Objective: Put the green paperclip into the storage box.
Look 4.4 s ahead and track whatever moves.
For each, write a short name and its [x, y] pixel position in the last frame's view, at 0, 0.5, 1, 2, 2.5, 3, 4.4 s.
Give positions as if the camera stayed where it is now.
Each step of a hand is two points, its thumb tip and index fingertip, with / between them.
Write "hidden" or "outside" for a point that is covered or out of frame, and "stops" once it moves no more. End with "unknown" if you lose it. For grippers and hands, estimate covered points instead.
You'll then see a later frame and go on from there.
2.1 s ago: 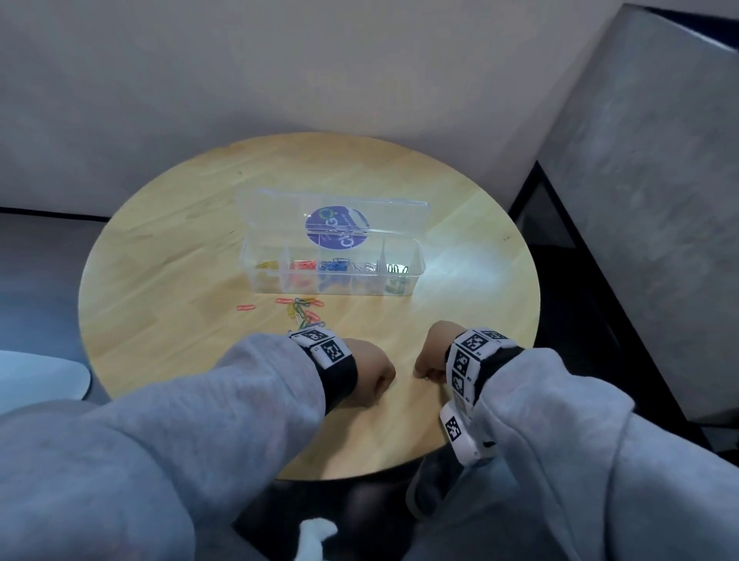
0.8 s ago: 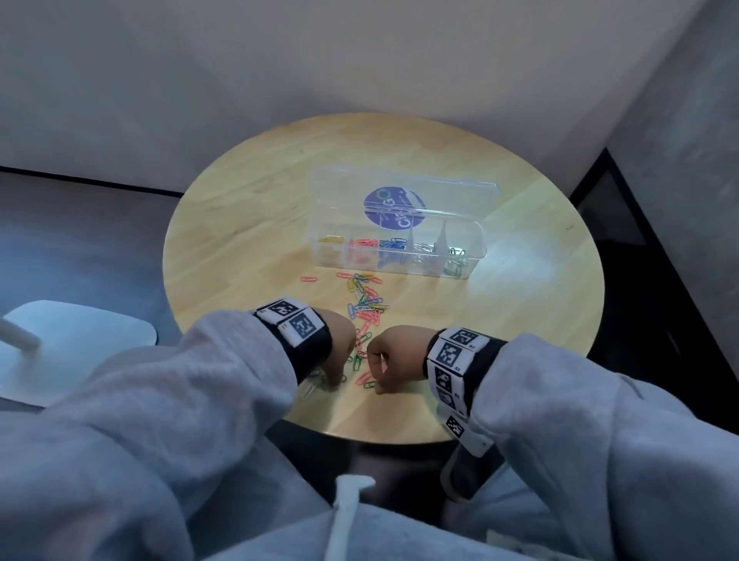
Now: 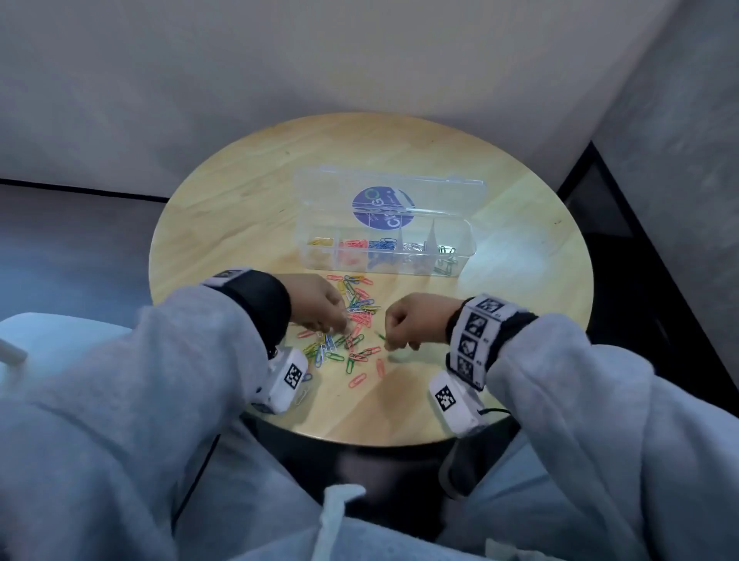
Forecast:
bunch of green paperclips: [382, 338] hidden hidden hidden [414, 311] hidden hidden
left hand: [346, 333]/[338, 329] [322, 273]/[308, 277] [288, 338]/[273, 336] [302, 313]/[296, 316] [306, 291]/[307, 295] [315, 363]/[303, 348] [340, 306]/[331, 309]
right hand: [387, 348]/[396, 342] [395, 328]/[383, 322] [348, 370]/[332, 351] [361, 325]/[367, 332] [400, 301]/[397, 304] [375, 364]/[367, 360] [384, 322]/[390, 319]

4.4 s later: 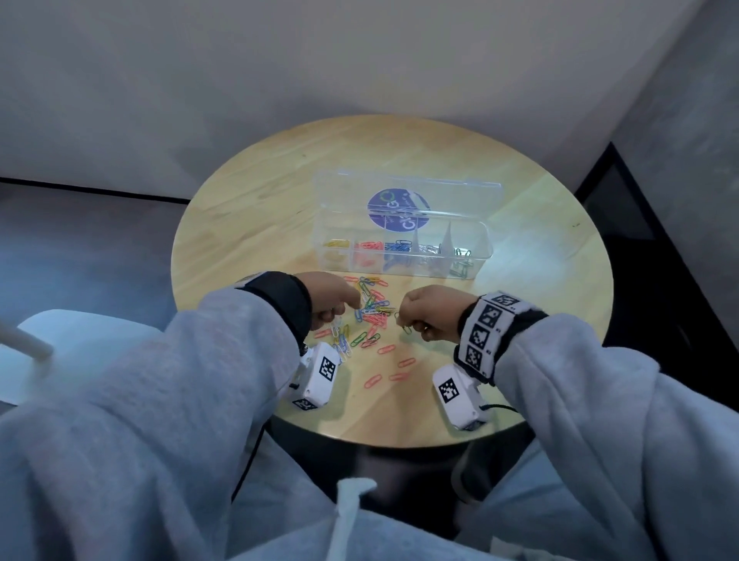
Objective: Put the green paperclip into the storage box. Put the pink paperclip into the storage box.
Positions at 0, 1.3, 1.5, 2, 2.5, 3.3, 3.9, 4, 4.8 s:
bunch of green paperclips: hidden [322, 294] [316, 294] [358, 280] [415, 253] [463, 250] [463, 250] [463, 250] hidden
bunch of green paperclips: hidden hidden hidden [446, 296] [494, 266] [463, 250] [463, 250] [463, 250] hidden
left hand: [357, 307]/[348, 310] [328, 290]/[334, 288] [328, 292]/[331, 289] [378, 255]/[380, 268] [428, 230]/[438, 232] [468, 202]/[481, 207] [387, 363]/[375, 352] [380, 377]/[371, 360] [371, 354]/[364, 345]
right hand: [400, 324]/[407, 321] [389, 341]/[372, 339] [386, 340]/[382, 344] [432, 292]/[433, 288] [505, 274]/[477, 250] [496, 234]/[479, 225] [415, 364]/[408, 338] [406, 381]/[399, 343] [405, 359]/[402, 360]

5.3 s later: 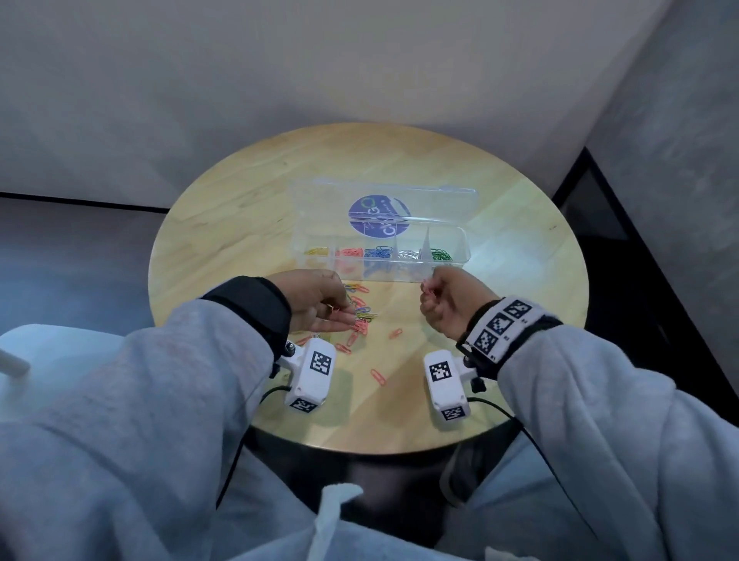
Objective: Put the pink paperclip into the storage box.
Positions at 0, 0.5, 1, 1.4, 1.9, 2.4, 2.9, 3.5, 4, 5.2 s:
bunch of pink paperclips: hidden hidden hidden [401, 348] hidden hidden hidden hidden hidden [436, 309]
left hand: [343, 301]/[340, 295] [344, 304]/[349, 310] [340, 353]/[337, 344] [343, 333]/[336, 323] [325, 289]/[322, 284] [303, 339]/[297, 332] [300, 342]/[293, 333] [298, 340]/[296, 335] [321, 309]/[308, 300] [370, 326]/[368, 323]
right hand: [428, 290]/[434, 287] [405, 318]/[403, 314] [398, 350]/[397, 350] [403, 343]/[392, 346] [372, 376]/[387, 372] [385, 329]/[376, 327] [358, 335]/[360, 321] [345, 352]/[352, 334] [366, 342]/[372, 345] [426, 287]/[429, 301]

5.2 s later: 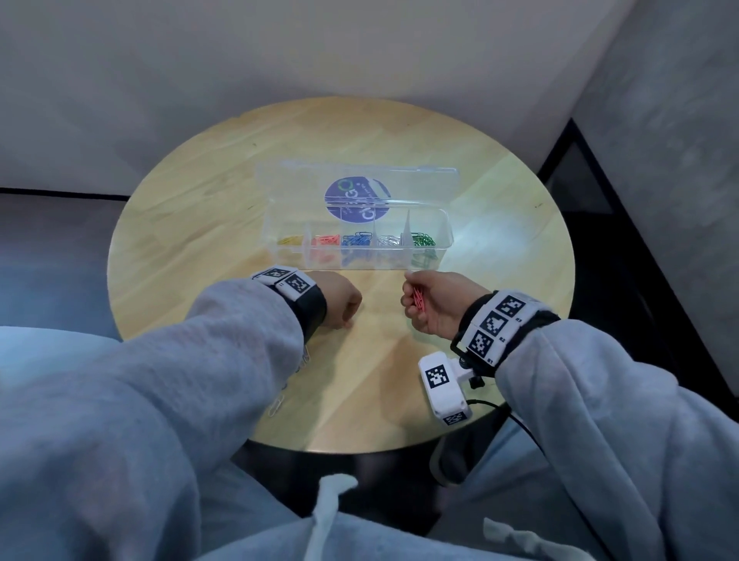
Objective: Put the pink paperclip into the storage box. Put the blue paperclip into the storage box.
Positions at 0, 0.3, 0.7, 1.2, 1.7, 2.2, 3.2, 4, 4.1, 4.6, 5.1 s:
bunch of pink paperclips: [418, 300] [419, 305] [407, 305] [413, 306] [413, 304] [407, 294] [327, 245] [327, 245] [327, 245] hidden hidden
bunch of pink paperclips: hidden hidden [316, 281] [318, 282] [319, 284] [321, 285] [327, 245] [327, 245] [327, 245] hidden hidden
bunch of blue paperclips: hidden hidden hidden hidden hidden hidden hidden [296, 356] [296, 356] [315, 342] [334, 327]
left hand: [350, 319]/[348, 316] [332, 322]/[329, 323] [327, 283]/[319, 269] [336, 307]/[339, 308] [335, 313]/[336, 310] [325, 281]/[327, 275] [314, 172]/[325, 199] [255, 358]/[250, 354] [258, 370]/[248, 362] [262, 363]/[250, 358] [269, 349]/[258, 347]
right hand: [407, 275]/[410, 291] [406, 284]/[409, 296] [385, 286]/[389, 300] [390, 284]/[395, 299] [390, 284]/[395, 299] [398, 282]/[385, 287] [343, 224]/[330, 216] [324, 340]/[314, 339] [309, 348]/[303, 341] [292, 350]/[303, 334] [319, 337]/[320, 347]

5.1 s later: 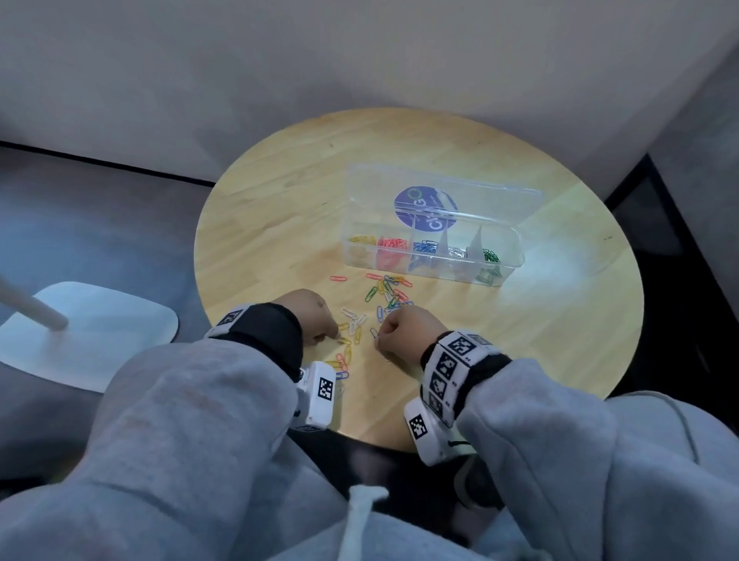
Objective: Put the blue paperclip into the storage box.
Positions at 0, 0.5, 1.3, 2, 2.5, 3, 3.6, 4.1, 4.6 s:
bunch of blue paperclips: hidden [330, 315] hidden hidden hidden [351, 288] hidden hidden [384, 278]
bunch of blue paperclips: [403, 327] [424, 316] hidden hidden hidden [436, 318] hidden hidden [461, 303]
left hand: [337, 338]/[328, 335] [340, 305]/[357, 308] [331, 374]/[333, 364] [337, 360]/[343, 352] [351, 364]/[353, 359] [360, 281]/[359, 275] [385, 315]/[372, 316] [380, 321]/[373, 318] [400, 276]/[396, 266]
right hand: [383, 334]/[383, 344] [429, 320]/[418, 311] [408, 307]/[398, 299] [423, 313]/[429, 318] [439, 308]/[452, 314] [425, 301]/[437, 304] [398, 310]/[389, 302] [397, 318]/[400, 317] [448, 290]/[457, 286]

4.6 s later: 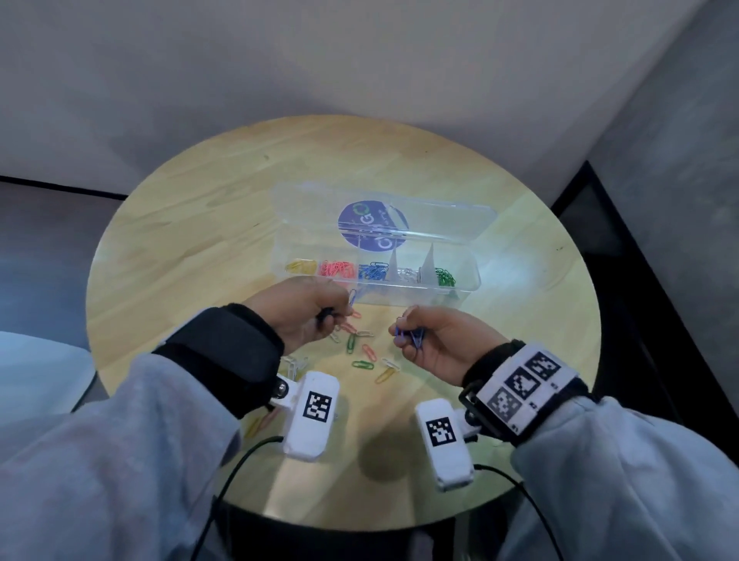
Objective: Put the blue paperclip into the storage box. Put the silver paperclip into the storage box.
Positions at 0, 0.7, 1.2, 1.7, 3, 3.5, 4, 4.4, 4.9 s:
bunch of blue paperclips: [327, 311] [329, 284] [360, 246] [376, 273] [376, 273] [376, 273] hidden hidden hidden
bunch of blue paperclips: [415, 337] [410, 281] [394, 252] [376, 273] [376, 273] [376, 273] hidden hidden hidden
left hand: [342, 313]/[335, 304] [322, 261]/[346, 262] [362, 216]/[387, 228] [373, 286]/[389, 295] [322, 388]/[319, 382] [291, 346]/[310, 357] [305, 427]/[283, 415] [298, 442]/[284, 428] [313, 392]/[303, 382]
right hand: [398, 325]/[407, 323] [411, 282]/[397, 259] [403, 254]/[386, 237] [413, 304]/[408, 298] [396, 371]/[405, 366] [395, 349]/[390, 340] [378, 333]/[380, 334] [372, 339]/[369, 329] [374, 344]/[378, 349]

